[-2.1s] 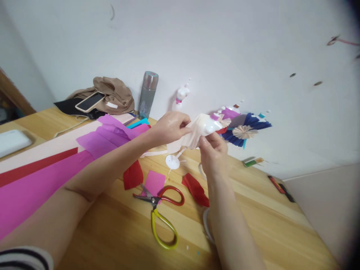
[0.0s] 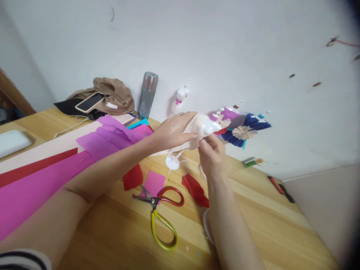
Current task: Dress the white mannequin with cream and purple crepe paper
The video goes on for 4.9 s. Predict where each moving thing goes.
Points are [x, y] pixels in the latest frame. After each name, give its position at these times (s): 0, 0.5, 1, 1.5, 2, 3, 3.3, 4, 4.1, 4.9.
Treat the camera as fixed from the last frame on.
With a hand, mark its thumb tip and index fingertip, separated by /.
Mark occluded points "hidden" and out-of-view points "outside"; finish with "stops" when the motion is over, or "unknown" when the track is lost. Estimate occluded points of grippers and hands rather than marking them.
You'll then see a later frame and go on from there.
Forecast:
cream pleated crepe paper: [192, 131] [190, 137] [190, 135] [188, 136] [188, 135] [190, 137] [191, 136] [190, 135] [191, 140] [180, 116]
left hand: [196, 134]/[200, 120] [190, 132]/[179, 134] [188, 131]/[186, 121] [185, 130]/[183, 133] [184, 121]/[184, 125] [187, 136]/[183, 133] [186, 133]/[182, 134] [188, 129]/[181, 132] [187, 133]/[180, 134] [174, 110]/[169, 114]
right hand: [198, 139]/[195, 131] [196, 138]/[197, 132] [196, 138]/[196, 131] [195, 138]/[196, 131] [196, 138]/[197, 131] [196, 138]/[197, 131] [196, 138]/[197, 131] [201, 135]/[195, 132] [201, 136]/[197, 130] [234, 141]/[243, 127]

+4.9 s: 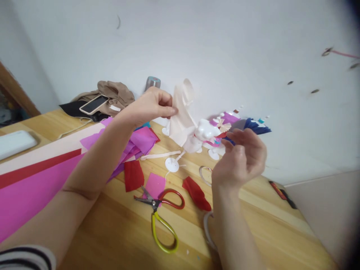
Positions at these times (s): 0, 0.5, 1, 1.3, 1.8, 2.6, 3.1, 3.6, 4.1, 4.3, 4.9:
cream pleated crepe paper: [182, 120] [183, 155] [175, 173] [176, 168] [179, 159] [179, 151] [176, 150] [180, 134] [185, 129] [184, 131] [182, 131]
left hand: [176, 114]/[171, 117] [189, 131]/[182, 134] [193, 148]/[183, 143] [182, 151]/[181, 147] [187, 147]/[178, 142] [185, 138]/[176, 136] [176, 137]/[171, 136] [193, 121]/[193, 123] [198, 121]/[205, 117] [201, 121]/[205, 114] [198, 119]/[200, 118]
right hand: [235, 145]/[243, 132] [196, 153]/[196, 153] [193, 161]/[192, 164] [196, 156]/[195, 162] [204, 148]/[207, 153] [200, 148]/[202, 152] [193, 152]/[193, 155] [198, 149]/[198, 154] [198, 146]/[198, 152] [196, 147]/[196, 152] [197, 144]/[196, 149]

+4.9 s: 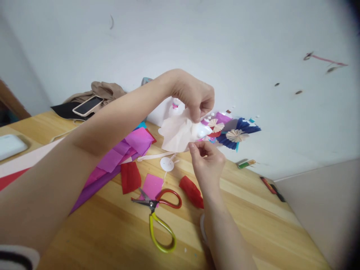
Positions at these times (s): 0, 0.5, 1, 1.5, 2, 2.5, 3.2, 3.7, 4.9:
cream pleated crepe paper: [178, 132] [178, 131] [177, 132] [178, 142] [176, 145] [181, 124] [176, 135] stops
left hand: [192, 120]/[194, 119] [194, 121]/[194, 121] [196, 124]/[194, 120] [200, 122]/[192, 120] [177, 128]/[173, 126] [204, 109]/[195, 105] [191, 133]/[195, 128] [188, 138]/[195, 134] [196, 124]/[195, 125]
right hand: [192, 144]/[191, 149] [190, 143]/[195, 150] [187, 142]/[189, 132] [188, 142]/[189, 136] [188, 142]/[189, 136] [188, 142]/[188, 138] [187, 142]/[190, 136] [186, 142]/[190, 131] [186, 143]/[191, 131]

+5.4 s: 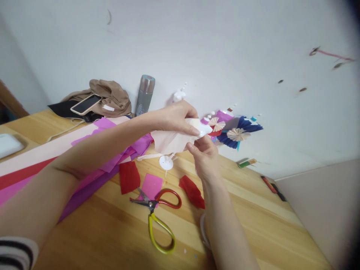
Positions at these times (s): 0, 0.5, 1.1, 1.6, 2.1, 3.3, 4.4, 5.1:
cream pleated crepe paper: [174, 140] [173, 141] [172, 140] [174, 139] [183, 133] [183, 131] stops
left hand: [197, 134]/[195, 130] [197, 134]/[189, 129] [196, 133]/[198, 128] [193, 130]/[199, 110] [175, 140]/[170, 142] [186, 138]/[174, 147] [183, 138]/[180, 140] [185, 140]/[182, 140]
right hand: [186, 142]/[189, 128] [186, 143]/[186, 133] stops

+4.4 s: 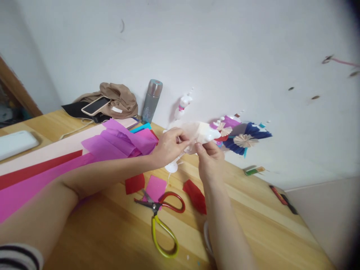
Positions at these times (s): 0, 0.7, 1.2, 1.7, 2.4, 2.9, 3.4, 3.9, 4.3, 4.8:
cream pleated crepe paper: [191, 133] [192, 135] [192, 135] [190, 135] [191, 135] [190, 138] [190, 139] [185, 136] stops
left hand: [190, 141]/[187, 143] [192, 144]/[189, 143] [192, 143]/[189, 144] [193, 143]/[186, 143] [192, 151]/[187, 150] [181, 136]/[183, 125] [184, 138]/[182, 137] [161, 124]/[166, 132] [173, 135]/[174, 139] [168, 144]/[161, 142]

